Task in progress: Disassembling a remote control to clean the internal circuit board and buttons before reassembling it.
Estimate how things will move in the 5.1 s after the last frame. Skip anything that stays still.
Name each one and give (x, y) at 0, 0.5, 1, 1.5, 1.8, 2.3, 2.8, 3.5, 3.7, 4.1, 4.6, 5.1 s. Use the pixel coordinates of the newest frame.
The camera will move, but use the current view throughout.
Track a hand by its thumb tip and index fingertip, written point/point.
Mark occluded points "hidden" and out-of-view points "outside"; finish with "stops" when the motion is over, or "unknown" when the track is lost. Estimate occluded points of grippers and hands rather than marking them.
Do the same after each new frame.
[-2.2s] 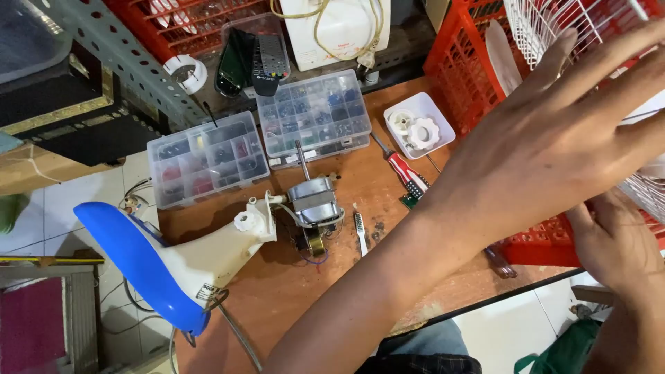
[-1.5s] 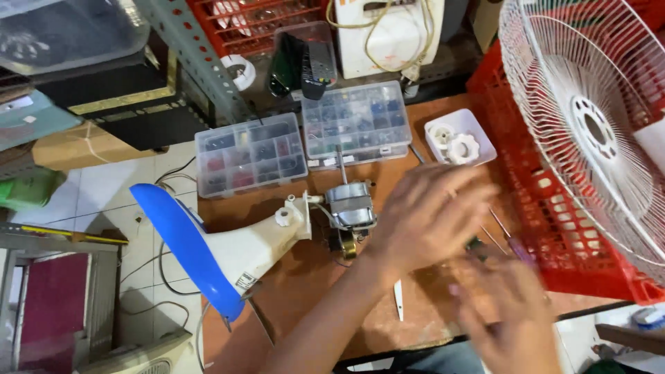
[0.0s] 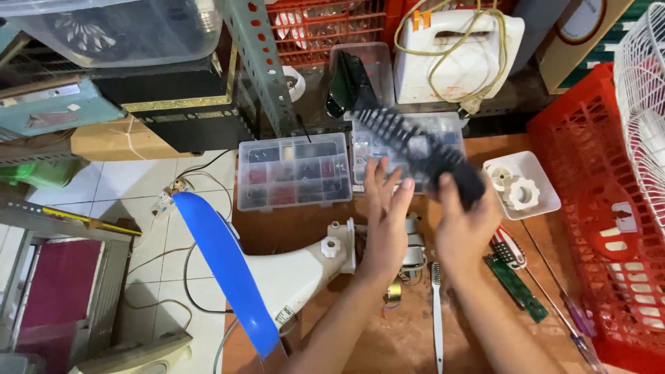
black remote control casing with grey rubber keypad: (418, 149) (401, 196) (422, 193) (432, 197) (438, 201) (429, 204) (423, 193) (404, 184) (402, 185) (399, 188) stops
left hand: (412, 180)/(374, 159) (419, 186)/(414, 162) (433, 200)/(431, 188) (448, 206)/(434, 215) (461, 219)/(428, 191) (413, 178)/(415, 182) (427, 178)/(419, 164) (368, 171)/(367, 157) (384, 166)/(383, 152) (371, 171)/(352, 151) (382, 168)/(377, 157) (354, 169)/(368, 154)
right hand: (445, 174)/(449, 173) (416, 241)/(416, 216) (458, 208)/(471, 198) (448, 199)/(474, 187) (443, 205)/(445, 194) (445, 199)/(438, 190) (449, 205)/(442, 187) (421, 217)/(435, 194) (423, 216)/(437, 193) (439, 213)/(441, 189) (438, 220)/(441, 199) (417, 221)/(430, 200)

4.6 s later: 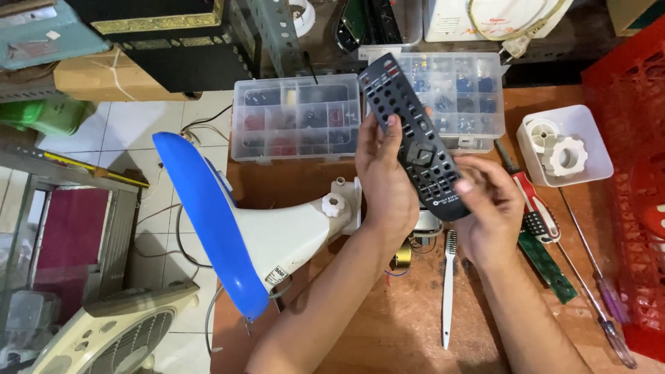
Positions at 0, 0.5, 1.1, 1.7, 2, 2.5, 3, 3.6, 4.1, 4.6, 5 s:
black remote control casing with grey rubber keypad: (414, 138) (410, 135) (410, 133) (412, 134) (414, 134) (437, 146) (452, 153) (470, 152) (471, 161) (474, 173) (450, 166)
left hand: (396, 114)/(391, 102) (362, 114)/(380, 97) (361, 107)/(372, 84) (371, 110)/(375, 92) (361, 108)/(363, 96) (393, 108)/(401, 94) (411, 108)/(414, 98) (433, 121)/(413, 89) (452, 127)/(443, 90) (450, 122)/(440, 87) (430, 120)/(412, 100)
right hand: (458, 181)/(464, 157) (433, 181)/(450, 156) (417, 187)/(444, 157) (420, 186)/(447, 159) (426, 188)/(445, 159) (432, 106)/(432, 78) (451, 94)/(453, 79) (463, 95)/(465, 89) (468, 102)/(471, 105) (457, 115)/(461, 117) (444, 153)/(446, 124)

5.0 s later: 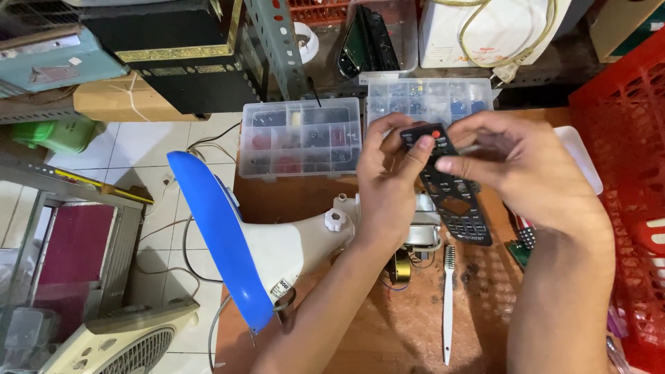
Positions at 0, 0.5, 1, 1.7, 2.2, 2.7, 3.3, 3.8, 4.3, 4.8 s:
black remote control casing with grey rubber keypad: (448, 184) (471, 139) (475, 166) (478, 177) (476, 173) (471, 169) (454, 152) (445, 149) (452, 156) (456, 157)
left hand: (428, 141)/(411, 123) (399, 124)/(409, 144) (439, 142)/(444, 125) (443, 148)/(442, 131) (441, 148)/(427, 125) (448, 154)/(418, 119) (438, 140)/(433, 125) (440, 151)/(399, 122) (438, 144)/(416, 123) (456, 155)/(419, 121)
right hand: (441, 172)/(443, 145) (414, 153)/(416, 134) (447, 127)/(451, 121) (450, 143)/(445, 130) (463, 157)/(451, 154) (455, 161)/(452, 152) (449, 156)/(461, 122) (457, 152)/(458, 141) (459, 150)/(474, 157) (467, 129)/(467, 144)

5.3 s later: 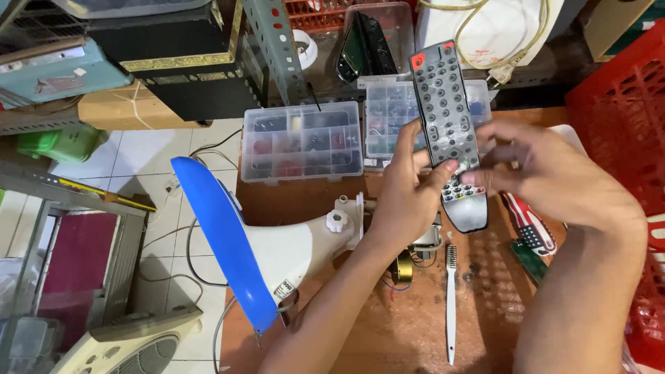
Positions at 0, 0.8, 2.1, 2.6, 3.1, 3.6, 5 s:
black remote control casing with grey rubber keypad: (450, 136) (421, 121) (434, 121) (421, 125) (425, 143) (458, 165) (435, 230)
white toothbrush: (451, 304) (451, 304) (483, 216) (479, 222) (518, 208) (489, 174) (493, 179)
left hand: (455, 165)/(420, 120) (444, 174)/(405, 111) (445, 170)/(427, 129) (440, 168)/(420, 140) (441, 173)/(429, 145) (461, 162)/(449, 129) (427, 235)/(416, 193)
right hand: (462, 182)/(463, 164) (464, 193)/(460, 145) (485, 221)/(475, 208) (471, 226)/(466, 210) (511, 208)/(513, 192) (484, 178)/(484, 168) (497, 180)/(494, 166)

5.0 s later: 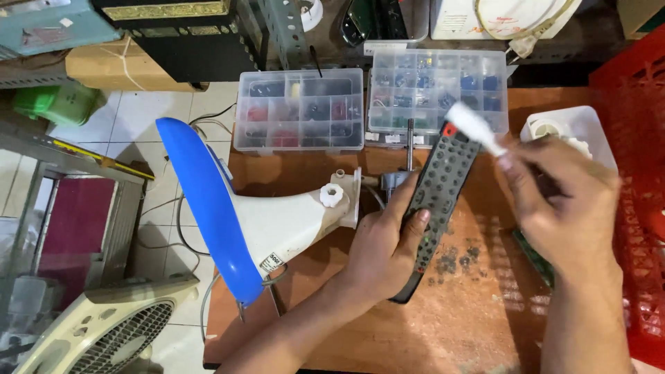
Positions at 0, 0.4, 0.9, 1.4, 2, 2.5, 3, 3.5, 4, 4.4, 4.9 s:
black remote control casing with grey rubber keypad: (434, 210) (424, 193) (412, 192) (404, 187) (399, 182) (420, 191) (417, 190) (390, 187) (389, 158) (401, 158) (410, 159)
white toothbrush: (503, 156) (485, 198) (498, 203) (439, 236) (434, 239) (435, 248) (463, 248) (434, 252) (470, 207) (497, 190) (490, 196)
left hand: (425, 215)/(417, 170) (411, 199)/(411, 161) (386, 183)/(423, 161) (378, 178)/(417, 174) (373, 174)/(415, 167) (399, 187)/(439, 186) (398, 183)/(430, 166) (378, 181)/(412, 176) (405, 192)/(401, 172) (423, 205)/(413, 174) (428, 211)/(415, 180)
right hand: (507, 160)/(505, 144) (490, 210)/(483, 192) (503, 210)/(499, 183) (459, 245)/(431, 237) (447, 245)/(433, 239) (419, 255)/(428, 224) (434, 250)/(435, 237) (403, 295)/(411, 239) (474, 228)/(455, 234) (457, 227)/(459, 204) (463, 222)/(459, 204)

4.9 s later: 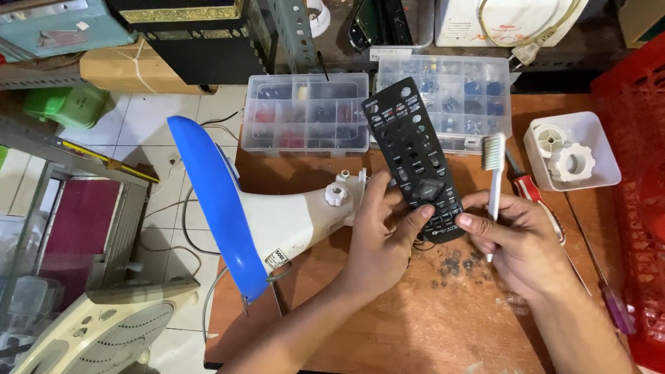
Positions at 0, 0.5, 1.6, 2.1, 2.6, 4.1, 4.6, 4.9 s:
black remote control casing with grey rubber keypad: (415, 159) (434, 158) (497, 259) (449, 198) (451, 230) (457, 214) (449, 194) (455, 184)
white toothbrush: (494, 196) (504, 192) (525, 193) (503, 184) (496, 195) (507, 196) (498, 190) (511, 192)
left hand: (433, 208)/(420, 178) (447, 222)/(416, 163) (469, 247)/(483, 250) (413, 213)/(383, 179) (434, 197)/(437, 177) (458, 233)/(432, 178) (436, 206)/(439, 181) (453, 225)/(437, 178)
right hand: (466, 223)/(462, 204) (469, 219)/(470, 200) (488, 243)/(479, 213) (475, 217)/(473, 202) (457, 225)/(460, 218) (470, 212)/(470, 207) (467, 208)/(467, 196) (463, 210)/(466, 201)

